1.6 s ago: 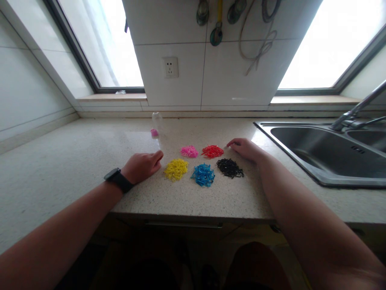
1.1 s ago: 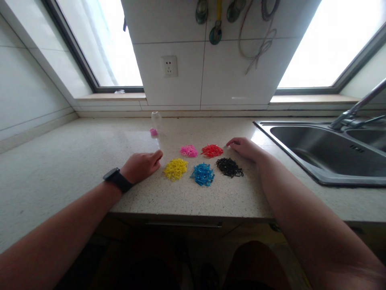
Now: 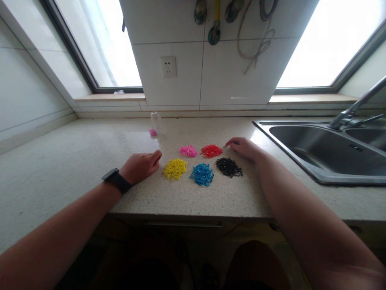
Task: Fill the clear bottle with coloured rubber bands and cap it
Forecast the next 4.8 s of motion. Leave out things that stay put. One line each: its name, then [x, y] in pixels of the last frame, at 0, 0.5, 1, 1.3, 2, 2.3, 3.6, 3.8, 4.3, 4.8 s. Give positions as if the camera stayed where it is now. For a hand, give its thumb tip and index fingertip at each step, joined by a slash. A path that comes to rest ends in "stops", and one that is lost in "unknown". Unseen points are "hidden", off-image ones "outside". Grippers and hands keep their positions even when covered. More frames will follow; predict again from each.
clear plastic bottle: [156, 125] [156, 125] [156, 125] [156, 125] [159, 127] [164, 122] [170, 131] stops
left hand: [157, 162]/[157, 160] [157, 159]/[157, 158] [153, 130]/[167, 130] [158, 127]/[166, 128] [157, 127]/[161, 118] [169, 129]/[165, 123] [173, 138]/[170, 134] stops
right hand: [230, 146]/[226, 147] [230, 145]/[226, 147] [229, 144]/[225, 145] [229, 143]/[225, 145] [228, 143]/[225, 144] [229, 143]/[226, 144] [195, 131]/[193, 128] [190, 145]/[185, 139] [191, 154]/[184, 148] [188, 149]/[184, 147]

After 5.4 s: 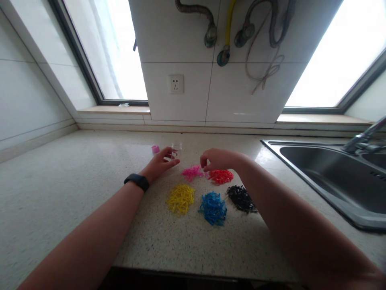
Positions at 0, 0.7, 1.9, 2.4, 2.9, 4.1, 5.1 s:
bunch of pink rubber bands: hidden [195, 170] [192, 171] [194, 163] [197, 147] [191, 151] hidden
right hand: [205, 171]/[203, 168] [201, 171]/[200, 170] [196, 172]/[194, 170] [197, 163]/[196, 162] [201, 148]/[199, 146] [192, 151]/[190, 151] [198, 154]/[196, 152]

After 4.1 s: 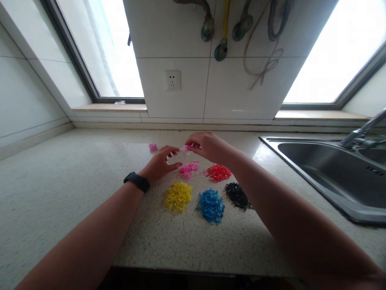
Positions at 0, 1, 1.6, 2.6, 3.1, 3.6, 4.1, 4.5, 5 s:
bunch of pink rubber bands: hidden hidden hidden hidden hidden hidden [192, 166] [193, 162] [195, 139]
right hand: [189, 149]/[187, 148] [196, 152]/[194, 150] [207, 170]/[202, 170] [203, 173]/[202, 172] [199, 160]/[199, 159] unknown

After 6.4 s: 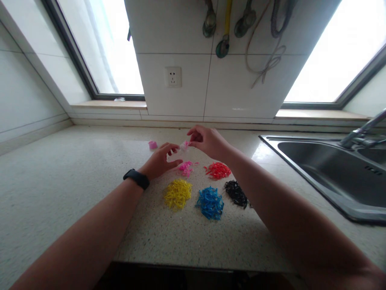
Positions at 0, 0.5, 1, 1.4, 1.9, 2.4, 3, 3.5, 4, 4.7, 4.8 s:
clear plastic bottle: [180, 151] [180, 150] [180, 147] [185, 144] [207, 141] [215, 149] [211, 153] [206, 154] [203, 155] stops
bunch of pink rubber bands: hidden hidden hidden hidden [187, 168] [186, 169] [186, 166] [180, 149] [198, 134] [199, 145] [199, 146]
left hand: [181, 162]/[180, 150] [181, 161]/[179, 151] [181, 158]/[178, 147] [186, 155]/[178, 137] [187, 164]/[188, 154] [187, 175]/[190, 164] [186, 169]/[184, 168] [184, 151]/[181, 152] [199, 136]/[198, 136] [198, 145]/[198, 151] [198, 145]/[198, 152]
right hand: [188, 145]/[187, 137] [194, 145]/[185, 142] [186, 150]/[183, 136] [183, 149]/[183, 143] [203, 145]/[204, 140] [213, 148]/[212, 144] [207, 153]/[209, 151] [202, 157]/[205, 150] stops

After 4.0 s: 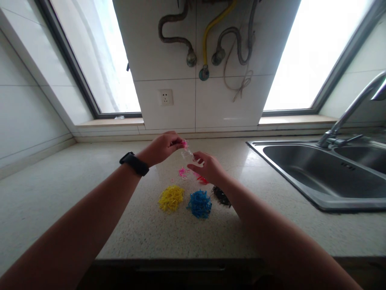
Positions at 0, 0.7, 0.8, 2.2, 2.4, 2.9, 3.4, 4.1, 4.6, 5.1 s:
clear plastic bottle: [192, 162] [193, 163] [193, 163] [193, 163] [193, 162] [193, 163] [196, 158] stops
bunch of pink rubber bands: [184, 144] [186, 154] [186, 154] [187, 153] [187, 153] [187, 155] [197, 167] hidden hidden hidden
few loose pink rubber bands: hidden hidden hidden hidden hidden hidden [161, 192] [160, 191] [164, 182] [168, 182]
left hand: [185, 146]/[185, 146] [185, 154]/[186, 159] [185, 153]/[186, 159] [185, 151]/[188, 150] [187, 152]/[190, 149] [186, 151]/[191, 150] [175, 151]/[176, 147] [160, 191]/[161, 191] [163, 184]/[162, 184] [169, 185]/[164, 185]
right hand: [189, 166]/[192, 159] [190, 166]/[193, 159] [190, 166]/[193, 159] [189, 166]/[193, 160] [189, 166]/[193, 161] [189, 166]/[193, 160] [194, 159]/[196, 156] stops

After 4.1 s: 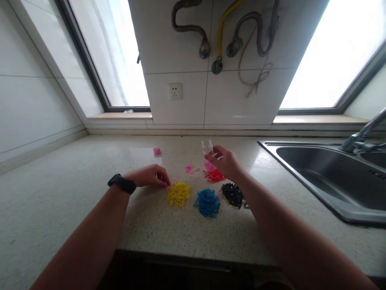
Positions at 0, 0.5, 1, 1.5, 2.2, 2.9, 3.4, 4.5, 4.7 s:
clear plastic bottle: [209, 155] [209, 156] [208, 156] [208, 156] [209, 156] [208, 156] [208, 156] [196, 169] [196, 168]
few loose pink rubber bands: [168, 187] [172, 178] [176, 178] [175, 176] [175, 180] [176, 180] [175, 177] [183, 163] [186, 164]
left hand: [167, 186]/[169, 186] [171, 180]/[169, 180] [177, 181]/[172, 180] [174, 176]/[171, 177] [175, 181]/[171, 181] [175, 183]/[171, 182] [173, 179]/[171, 179] [180, 163]/[179, 163] [183, 165]/[183, 163]
right hand: [206, 156]/[208, 153] [206, 156]/[208, 154] [206, 156]/[208, 154] [205, 156]/[208, 154] [205, 156]/[208, 154] [205, 157]/[208, 155] [205, 158]/[208, 156] [194, 175]/[195, 165] [194, 175]/[195, 165]

